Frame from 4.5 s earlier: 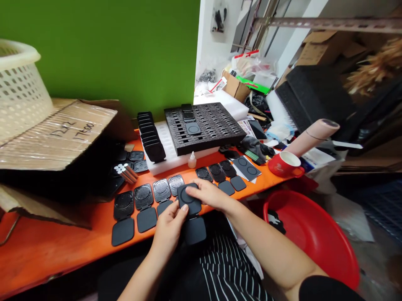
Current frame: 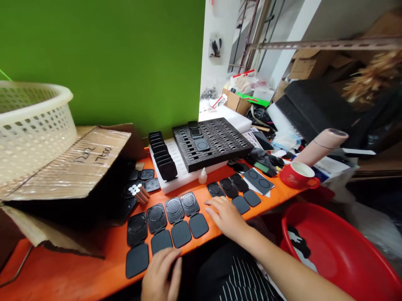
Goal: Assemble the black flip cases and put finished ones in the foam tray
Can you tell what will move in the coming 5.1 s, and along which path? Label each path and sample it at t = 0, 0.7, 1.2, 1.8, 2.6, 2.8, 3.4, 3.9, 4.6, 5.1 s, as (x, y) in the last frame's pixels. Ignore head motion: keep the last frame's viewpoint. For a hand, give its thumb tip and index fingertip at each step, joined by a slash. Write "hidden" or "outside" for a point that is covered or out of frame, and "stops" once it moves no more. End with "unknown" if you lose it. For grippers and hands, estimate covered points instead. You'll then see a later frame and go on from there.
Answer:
silver magnet ring: hidden hidden hidden (189, 179) (188, 200) stops
right hand: (207, 208)/(203, 205) (194, 143)/(192, 136) (182, 135)/(182, 136) (182, 164)/(182, 167) (192, 194)/(189, 196) (193, 195)/(189, 195) (185, 132)/(183, 133) (181, 133)/(182, 134) (181, 121)/(182, 121) (170, 199)/(172, 202)

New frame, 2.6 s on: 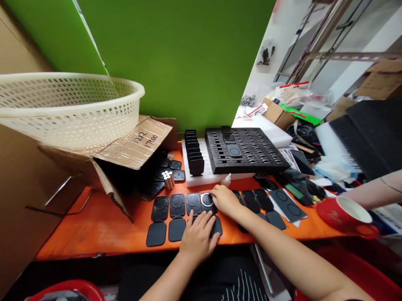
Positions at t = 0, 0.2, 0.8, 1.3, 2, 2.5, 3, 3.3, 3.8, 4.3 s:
left hand: (219, 233)/(217, 218) (221, 230)/(217, 214) (214, 228)/(211, 215) (213, 228)/(211, 218) (213, 227)/(209, 215) stops
right hand: (213, 195)/(209, 195) (214, 196)/(209, 195) (219, 135)/(216, 136) (214, 135)/(214, 136) (218, 124)/(218, 124) (193, 193)/(194, 196) (196, 188)/(194, 190) (215, 141)/(212, 141) (215, 133)/(213, 133) (214, 125)/(215, 126)

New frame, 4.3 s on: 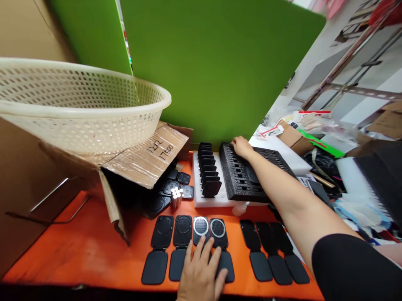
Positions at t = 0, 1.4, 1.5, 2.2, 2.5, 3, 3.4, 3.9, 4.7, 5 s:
silver magnet ring: hidden hidden hidden hidden (239, 159) (163, 229) stops
left hand: (228, 270)/(222, 250) (224, 267)/(219, 246) (221, 267)/(219, 247) (221, 268)/(221, 250) (202, 269)/(206, 254) (158, 252)/(161, 247) (159, 252)/(161, 242) (162, 253)/(161, 239) (194, 271)/(197, 259) (236, 279)/(244, 269)
right hand: (232, 142)/(232, 143) (207, 205)/(201, 204) (228, 181)/(222, 180) (235, 149)/(233, 151) (236, 160)/(232, 160) (166, 221)/(166, 223) (168, 220)/(168, 221) (226, 186)/(220, 183) (246, 156)/(243, 156) (245, 155)/(242, 155)

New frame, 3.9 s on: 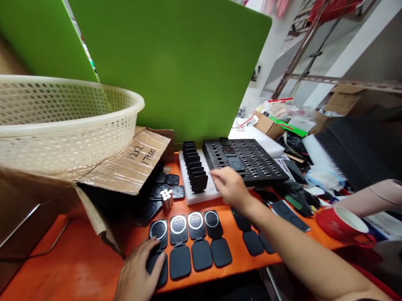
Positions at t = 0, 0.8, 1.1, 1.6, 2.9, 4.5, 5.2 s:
silver magnet ring: hidden (223, 152) (226, 147) (250, 194) (238, 213) stops
small white glue bottle: (229, 198) (229, 198) (229, 198) hidden (223, 205) stops
left hand: (160, 254)/(158, 242) (193, 261)/(194, 250) (232, 258)/(237, 248) (234, 219)/(233, 206) (224, 195)/(227, 199) (223, 241)/(226, 258) (274, 256)/(267, 229)
right hand: (211, 177)/(205, 175) (227, 147)/(225, 148) (226, 146)/(224, 147) (260, 189)/(257, 191) (255, 199)/(247, 197) (216, 137)/(215, 138) (258, 205)/(256, 207)

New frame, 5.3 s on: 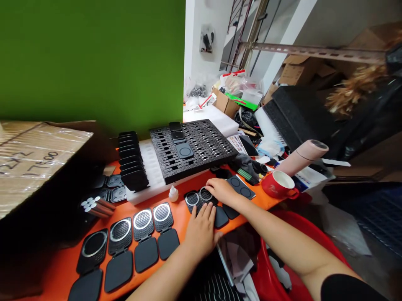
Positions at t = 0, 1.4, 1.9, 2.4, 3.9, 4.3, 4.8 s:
silver magnet ring: hidden hidden (159, 123) (209, 161) (216, 193) (215, 193) (219, 189)
right hand: (206, 186)/(205, 189) (155, 128)/(155, 131) (163, 119)/(163, 119) (210, 155)/(210, 157) (218, 187)/(216, 188) (219, 186)/(217, 187) (220, 194)/(221, 187)

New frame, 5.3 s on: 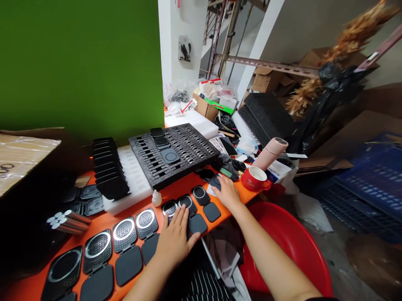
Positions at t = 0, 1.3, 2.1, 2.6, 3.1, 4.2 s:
pad sheet with white backing: (215, 184) (150, 266) (184, 268) (209, 240) stops
black square adhesive pad: hidden hidden (195, 218) (186, 205) stops
black square adhesive pad: hidden (145, 262) (178, 261) (206, 235) stops
left hand: (195, 233)/(189, 210) (159, 268)/(163, 261) (180, 273)/(185, 252) (205, 243)/(209, 241) (203, 241)/(207, 240) (202, 241)/(205, 240)
right hand: (212, 188)/(215, 179) (171, 259)/(167, 271) (200, 216)/(201, 218) (190, 203)/(195, 205) (191, 202)/(196, 205) (185, 202)/(192, 204)

